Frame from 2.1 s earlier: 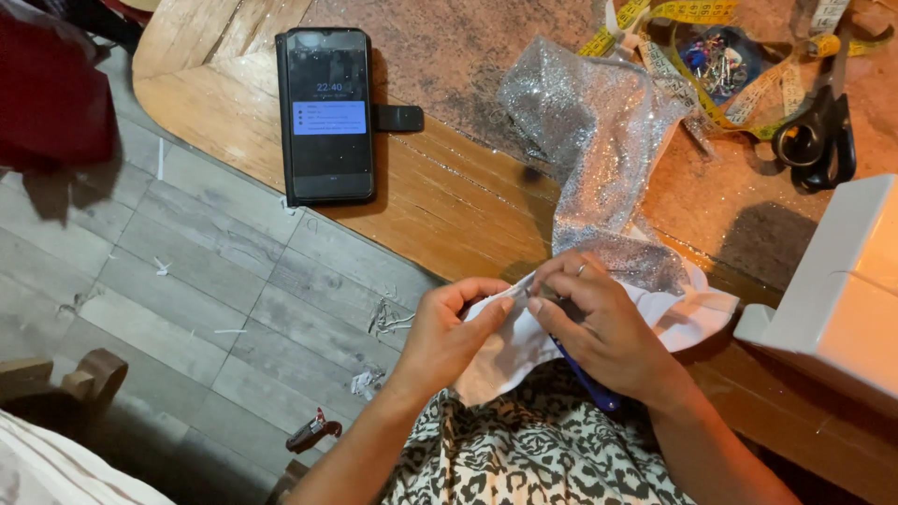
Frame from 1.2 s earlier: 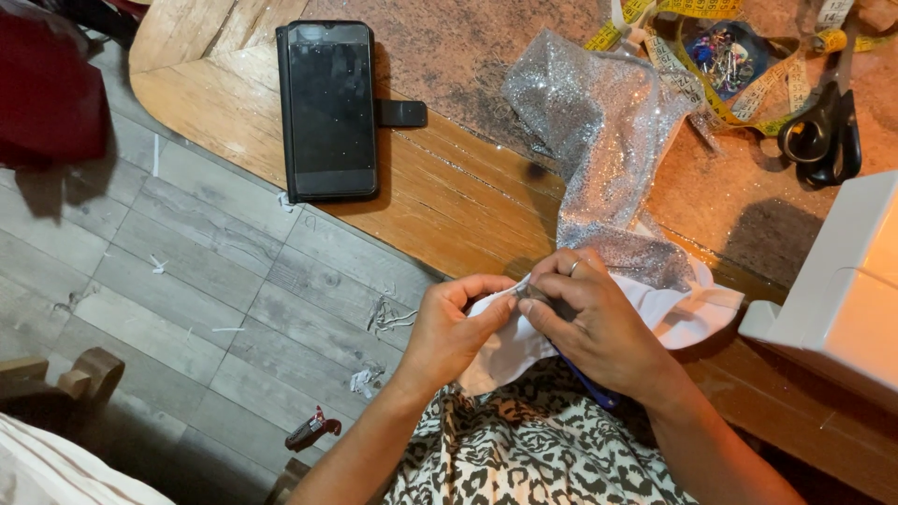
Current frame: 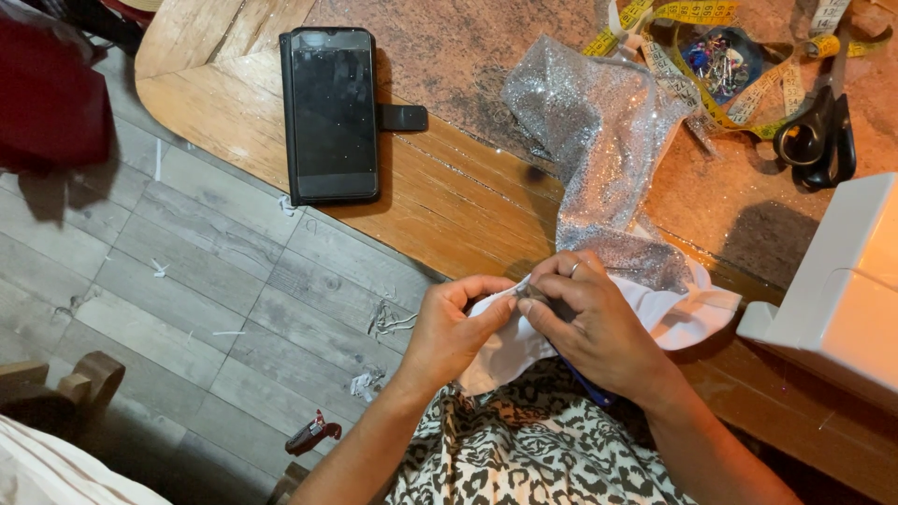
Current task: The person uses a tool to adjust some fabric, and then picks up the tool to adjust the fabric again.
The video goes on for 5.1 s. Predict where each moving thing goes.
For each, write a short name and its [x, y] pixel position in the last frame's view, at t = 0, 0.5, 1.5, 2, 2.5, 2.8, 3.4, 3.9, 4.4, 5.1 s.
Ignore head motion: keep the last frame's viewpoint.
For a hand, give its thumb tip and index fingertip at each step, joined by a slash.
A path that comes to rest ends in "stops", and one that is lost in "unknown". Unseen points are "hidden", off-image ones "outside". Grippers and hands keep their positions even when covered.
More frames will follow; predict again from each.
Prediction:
blue thread snips: [570, 365] [568, 365] [572, 368] [572, 368] [569, 365] [569, 365] [565, 355] [589, 301] [572, 313] [614, 300]
right hand: [522, 300]/[542, 319] [524, 292]/[540, 317] [521, 297]/[548, 322] [524, 298]/[546, 321] [526, 298]/[544, 322] [524, 296]/[544, 318] [529, 287]/[546, 319] [606, 265]/[584, 278] [530, 301]/[528, 287] [567, 289]/[574, 288]

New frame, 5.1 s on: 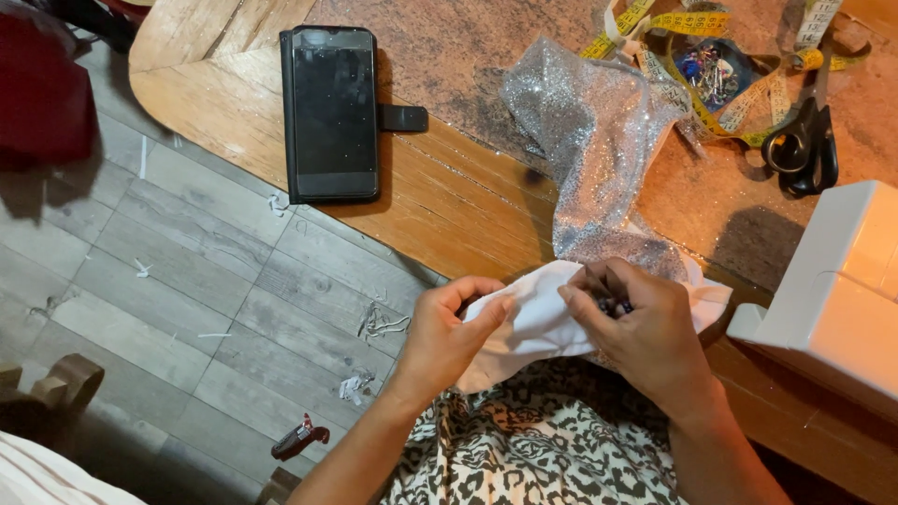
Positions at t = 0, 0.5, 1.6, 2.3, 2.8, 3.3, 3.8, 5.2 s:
smartphone in black flip case: [333, 114] [333, 114] [333, 113] outside outside outside outside outside
silver glitter and white fabric garment: [592, 236] [592, 235] [611, 230] stops
blue thread snips: [609, 303] [593, 288] [633, 257] [655, 274] stops
left hand: [513, 302]/[510, 295] [511, 294]/[518, 291] [277, 87]/[277, 92] outside outside outside outside outside
right hand: [566, 292]/[572, 290] [558, 297]/[569, 269] [674, 247]/[665, 223] outside outside outside outside [626, 79]/outside

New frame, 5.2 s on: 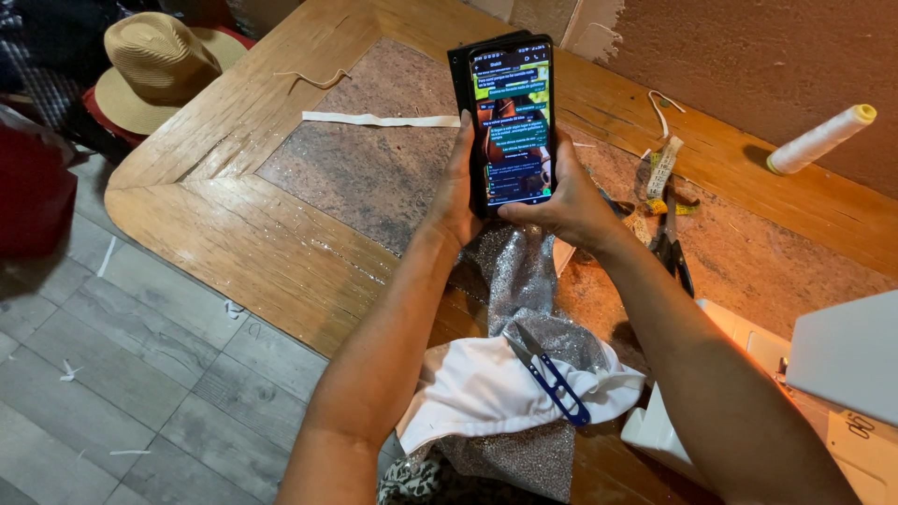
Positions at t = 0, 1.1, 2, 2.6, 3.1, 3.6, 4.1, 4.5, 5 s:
left hand: [467, 106]/[522, 118] [464, 108]/[520, 124] [463, 108]/[526, 136] [464, 104]/[525, 131] [462, 105]/[525, 133] [464, 104]/[523, 133] [463, 105]/[523, 133] [461, 106]/[522, 126] [465, 109]/[521, 122]
right hand: [501, 215]/[534, 134] [496, 203]/[533, 132] [494, 180]/[529, 131] [496, 179]/[530, 131] [497, 181]/[529, 134] [497, 182]/[528, 133] [494, 190]/[529, 132] [494, 202]/[529, 134] [496, 207]/[530, 139]

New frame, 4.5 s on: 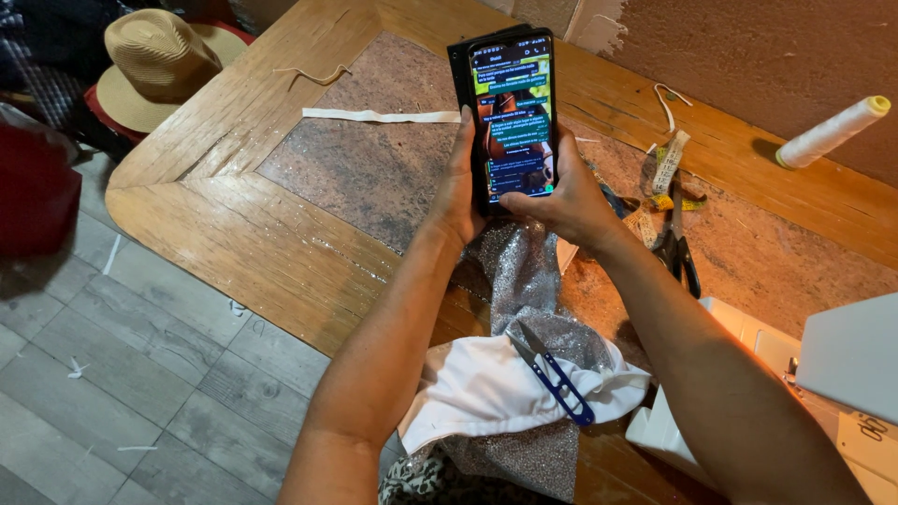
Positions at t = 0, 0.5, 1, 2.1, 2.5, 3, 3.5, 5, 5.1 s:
smartphone in black flip case: [511, 122] [511, 121] [510, 121] [509, 122] [497, 111] [339, 117] [266, 191] [270, 202] [270, 202]
blue thread snips: [554, 373] [554, 373] [554, 373] [554, 373] [554, 373] [554, 373] [554, 373] [532, 393] [528, 393]
left hand: [463, 101]/[526, 122] [467, 105]/[524, 117] [469, 102]/[527, 118] [464, 104]/[527, 121] [451, 104]/[515, 121] [292, 113]/[333, 130] [221, 192]/[219, 231] [494, 391]/[496, 385] [498, 390]/[506, 387]
right hand: [498, 200]/[533, 129] [500, 204]/[534, 135] [497, 210]/[533, 131] [499, 196]/[532, 126] [545, 146]/[544, 120] [510, 187]/[497, 183] [504, 226]/[507, 230] [522, 370]/[503, 381] [525, 370]/[507, 383]

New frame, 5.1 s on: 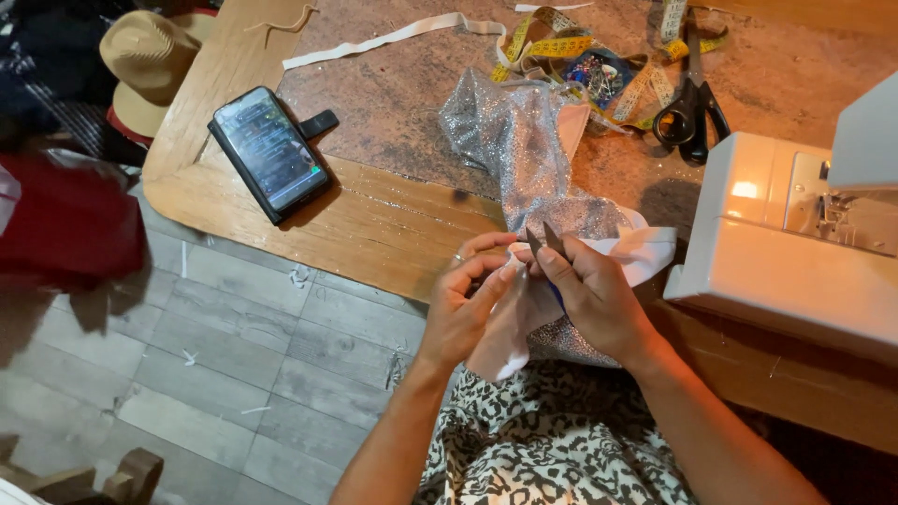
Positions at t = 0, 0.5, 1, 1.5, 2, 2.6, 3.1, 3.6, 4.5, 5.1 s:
blue thread snips: [551, 272] [548, 295] [547, 296] [542, 293] [543, 293] [542, 291] [545, 291] [546, 292] stops
right hand: [539, 246]/[527, 265] [527, 281]/[527, 312] [525, 282]/[540, 317] stops

